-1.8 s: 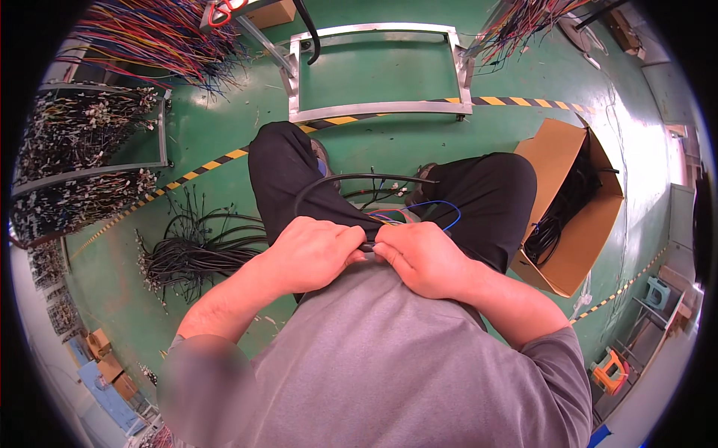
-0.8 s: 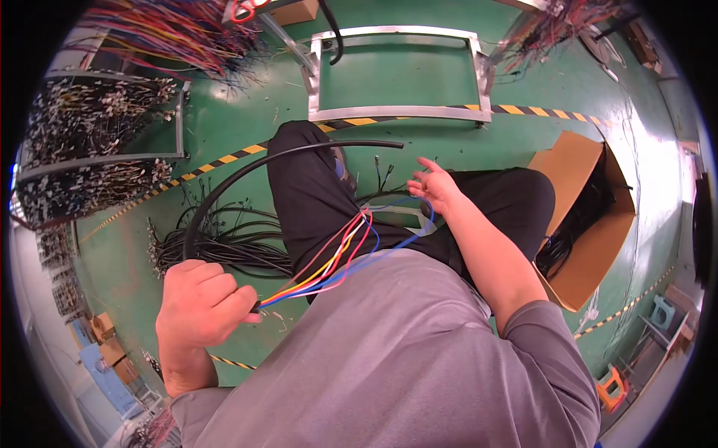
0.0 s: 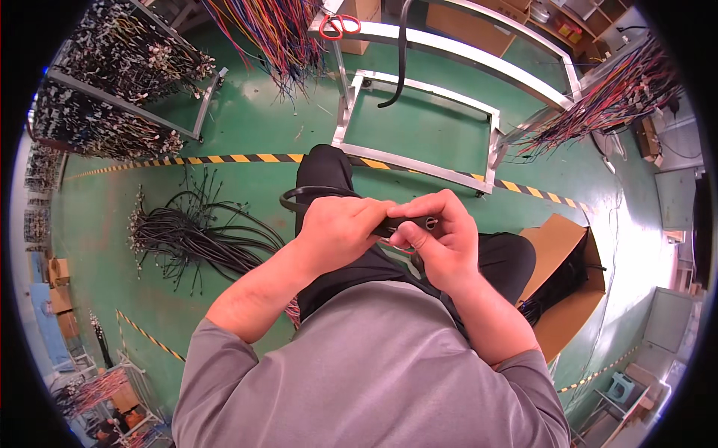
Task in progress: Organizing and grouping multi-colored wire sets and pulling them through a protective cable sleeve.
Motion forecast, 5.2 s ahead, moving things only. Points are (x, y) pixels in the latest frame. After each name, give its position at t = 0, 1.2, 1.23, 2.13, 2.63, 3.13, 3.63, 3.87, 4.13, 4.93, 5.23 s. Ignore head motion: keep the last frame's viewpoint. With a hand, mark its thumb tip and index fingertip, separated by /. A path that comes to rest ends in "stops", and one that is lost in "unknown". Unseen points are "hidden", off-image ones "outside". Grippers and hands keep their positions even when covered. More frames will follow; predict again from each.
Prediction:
black cable sleeve with multi-colored wires: (287, 198) (258, 218) (257, 217) (256, 216) (264, 216) (279, 248) (278, 253) (276, 249) (278, 245) (288, 238) (298, 244)
left hand: (376, 233)/(395, 202) (351, 236)/(362, 227) (352, 237)/(363, 228) (352, 231)/(358, 223) (365, 238)/(372, 230) (380, 256)/(389, 238) (377, 240)/(377, 229) (379, 240)/(375, 227) (375, 238)/(366, 226) (375, 239)/(360, 233) (377, 239)/(362, 235)
right hand: (402, 232)/(408, 214) (442, 236)/(437, 224) (438, 237)/(433, 225) (482, 227)/(487, 217) (431, 256)/(432, 244) (440, 251)/(443, 250) (434, 247)/(436, 247) (432, 250)/(433, 250) (430, 254)/(433, 254) (433, 247)/(434, 240) (444, 237)/(445, 237)

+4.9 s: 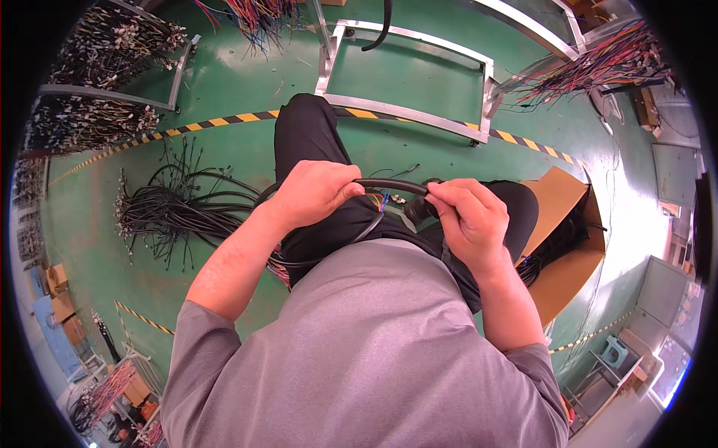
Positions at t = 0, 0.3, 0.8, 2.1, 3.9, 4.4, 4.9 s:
black cable sleeve with multi-colored wires: (264, 196) (276, 202) (301, 186) (340, 161) (498, 142) (481, 136) (311, 92)
thin metal pull wire: hidden hidden (469, 162) hidden hidden hidden (663, 139)
left hand: (364, 189)/(346, 184) (367, 190)/(350, 186) (372, 174)/(356, 171) (462, 159)/(450, 148) (505, 169)/(484, 180) (475, 153)/(458, 157) (282, 127)/(301, 150)
right hand: (432, 196)/(433, 188) (445, 185)/(447, 184) (471, 161)/(463, 144) (529, 144)/(534, 141) unknown

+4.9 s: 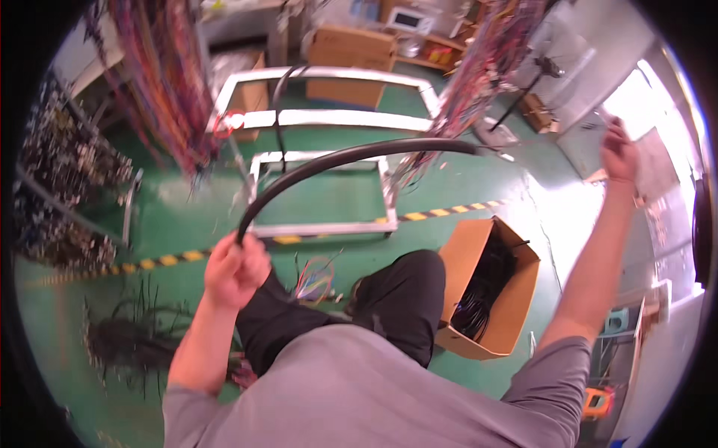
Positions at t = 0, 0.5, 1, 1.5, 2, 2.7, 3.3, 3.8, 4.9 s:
black cable sleeve with multi-colored wires: (245, 226) (174, 294) (176, 318) (156, 259) (138, 237) (177, 262) (195, 242) (219, 261) (210, 257)
thin metal pull wire: (538, 139) (306, 124) hidden hidden hidden hidden hidden hidden hidden
left hand: (232, 248)/(245, 262) (180, 314)/(202, 329) (161, 307)/(177, 319) (128, 256)/(133, 255) (118, 239)/(120, 237) (179, 252)/(187, 247) (217, 230)/(229, 225) (223, 251)/(240, 256) (214, 244)/(227, 250)
right hand: (620, 126)/(614, 114) (410, 78)/(400, 77) (321, 293)/(294, 274) (306, 287)/(301, 280) (288, 274)/(287, 267) (293, 261)/(289, 257) (314, 265)/(314, 272) (284, 283)/(287, 292) (287, 291)/(281, 304)

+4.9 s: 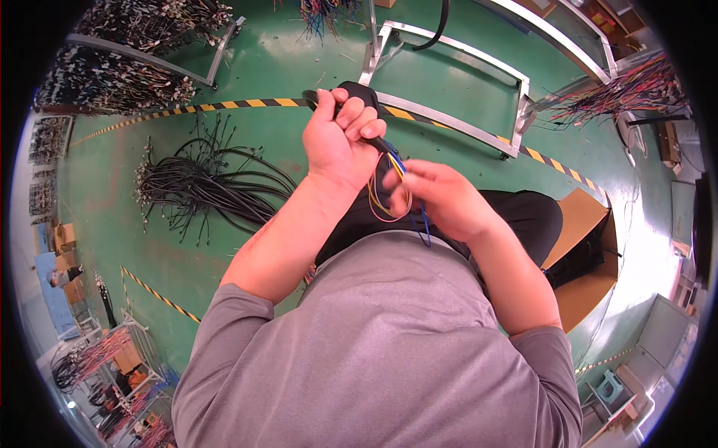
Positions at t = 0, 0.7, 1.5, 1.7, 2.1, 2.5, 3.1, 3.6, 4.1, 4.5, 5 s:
black cable sleeve with multi-colored wires: (311, 100) (312, 106) (335, 118) (338, 118) (333, 119) (339, 118) (339, 129) (316, 116) (314, 115) (314, 113) (325, 119)
left hand: (321, 87)/(339, 96) (327, 93)/(347, 105) (323, 90)/(336, 98) (328, 89)/(340, 98) (319, 93)/(331, 102) (326, 90)/(338, 100) (324, 101)/(335, 112) unknown
right hand: (403, 173)/(389, 186) (398, 176)/(392, 189) (415, 183)/(409, 174) (405, 193)/(403, 186) (445, 189)/(434, 185) (453, 168)/(448, 149) (404, 174)/(406, 178) (402, 182)/(396, 201) (405, 179)/(399, 169) (416, 182)/(411, 171) (439, 192)/(419, 190)

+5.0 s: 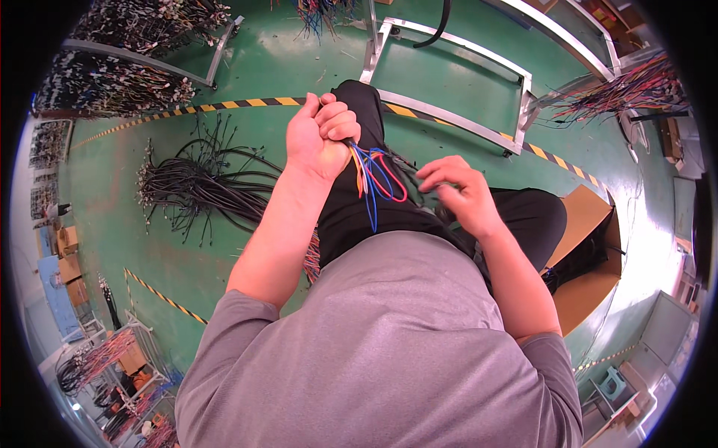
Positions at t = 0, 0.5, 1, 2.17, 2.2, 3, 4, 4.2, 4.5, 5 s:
black cable sleeve with multi-colored wires: (328, 119) (331, 114) (311, 105) (312, 108) (309, 108) (310, 109) (309, 110) (307, 120) (341, 112) (305, 110)
left hand: (314, 91)/(323, 99) (311, 90)/(327, 96) (315, 93)/(333, 100) (322, 100)/(345, 115) (317, 99)/(339, 113) (328, 105)/(350, 119) (314, 105)/(337, 120) (326, 115)/(354, 130) (405, 143)/(419, 174) (248, 103)/(261, 91)
right hand: (444, 193)/(424, 191) (390, 232)/(379, 178) (414, 170)/(407, 166) (396, 177)/(396, 183) (398, 178)/(396, 186) (399, 182)/(394, 183) (390, 182)/(389, 175) (396, 178)/(394, 169) (437, 151)/(419, 138) (446, 169)/(434, 173)

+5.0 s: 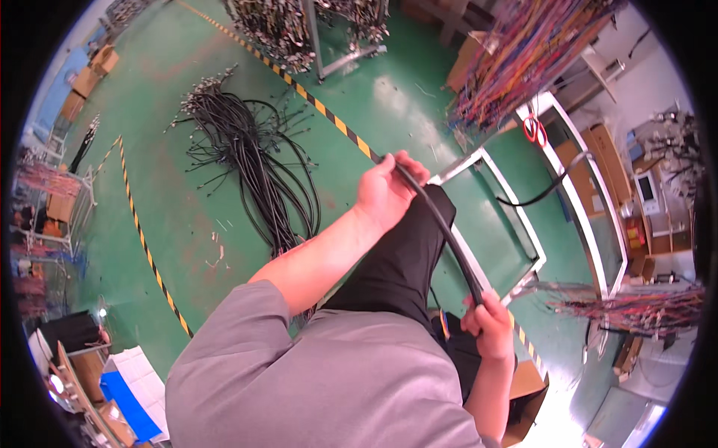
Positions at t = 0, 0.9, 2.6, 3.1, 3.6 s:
black cable sleeve with multi-colored wires: (426, 202) (505, 264) hidden (569, 277) (621, 294)
left hand: (390, 152)/(407, 156) (521, 116)/(540, 145) unknown
right hand: (477, 306)/(467, 303) (541, 268)/(551, 253) unknown

